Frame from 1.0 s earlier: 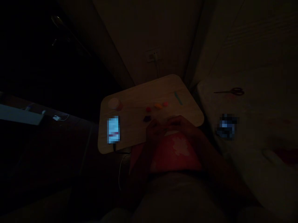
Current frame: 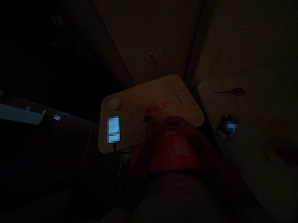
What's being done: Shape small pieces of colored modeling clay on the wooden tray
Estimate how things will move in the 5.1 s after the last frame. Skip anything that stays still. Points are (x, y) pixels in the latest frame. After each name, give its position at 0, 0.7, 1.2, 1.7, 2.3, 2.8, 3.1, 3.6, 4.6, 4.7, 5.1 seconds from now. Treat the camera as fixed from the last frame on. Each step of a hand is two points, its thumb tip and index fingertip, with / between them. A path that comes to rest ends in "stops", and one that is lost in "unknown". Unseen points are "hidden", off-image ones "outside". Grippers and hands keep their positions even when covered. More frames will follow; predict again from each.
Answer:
right hand: (165, 129)/(164, 128) (166, 130)/(165, 127) (166, 130)/(166, 129) (165, 123)/(166, 128) (165, 122)/(167, 126) (165, 125)/(167, 125) (165, 126)/(167, 127) (164, 128)/(168, 128) stops

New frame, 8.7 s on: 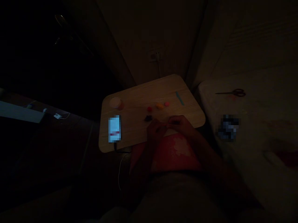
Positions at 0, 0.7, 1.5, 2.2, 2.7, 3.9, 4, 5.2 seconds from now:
left hand: (168, 126)/(166, 127) (169, 127)/(168, 120) (169, 127)/(168, 126) (169, 127)/(169, 124) (169, 127)/(169, 125) (168, 126)/(168, 125) (168, 126)/(168, 126) (165, 124)/(164, 126)

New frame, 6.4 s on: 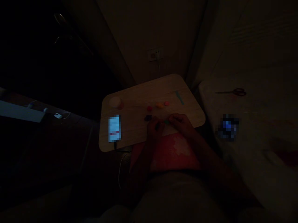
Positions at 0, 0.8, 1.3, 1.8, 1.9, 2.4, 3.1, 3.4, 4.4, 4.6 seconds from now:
right hand: (167, 120)/(167, 122) (165, 127)/(167, 126) (166, 128)/(169, 128) (164, 129)/(166, 128) (164, 129)/(166, 127) (165, 129)/(167, 129) (164, 126)/(171, 126) (168, 124)/(166, 124) (166, 128)/(167, 126) (166, 128)/(166, 127)

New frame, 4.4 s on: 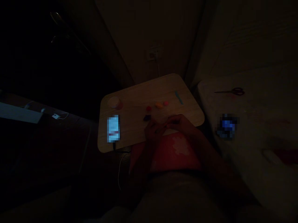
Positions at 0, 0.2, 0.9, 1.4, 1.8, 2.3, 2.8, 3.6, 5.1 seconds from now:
left hand: (167, 126)/(165, 126) (167, 126)/(165, 128) (167, 125)/(165, 125) (168, 127)/(167, 124) (168, 126)/(168, 123) (167, 126)/(167, 126) (167, 126)/(167, 124) (167, 125)/(168, 122) (164, 124)/(165, 119)
right hand: (165, 128)/(166, 126) (165, 128)/(165, 127) (164, 126)/(166, 126) (166, 128)/(167, 126) (165, 128)/(167, 126) (165, 127)/(169, 127) (164, 127)/(165, 127) (164, 126)/(166, 127) (165, 121)/(165, 120)

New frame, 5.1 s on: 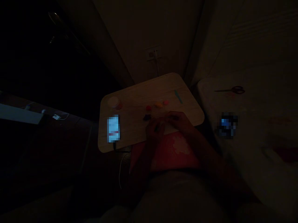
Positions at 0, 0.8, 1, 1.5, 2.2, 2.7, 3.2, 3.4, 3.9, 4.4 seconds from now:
left hand: (164, 123)/(164, 119) (166, 123)/(165, 119) (166, 124)/(165, 120) (166, 124)/(166, 122) (167, 124)/(166, 121) (166, 124)/(166, 123) (167, 125)/(166, 121) (168, 126)/(167, 122) (167, 126)/(166, 124) (168, 126)/(165, 126)
right hand: (165, 120)/(164, 119) (163, 124)/(165, 123) (164, 124)/(165, 123) (164, 125)/(166, 124) (164, 125)/(166, 124) (164, 126)/(166, 125) stops

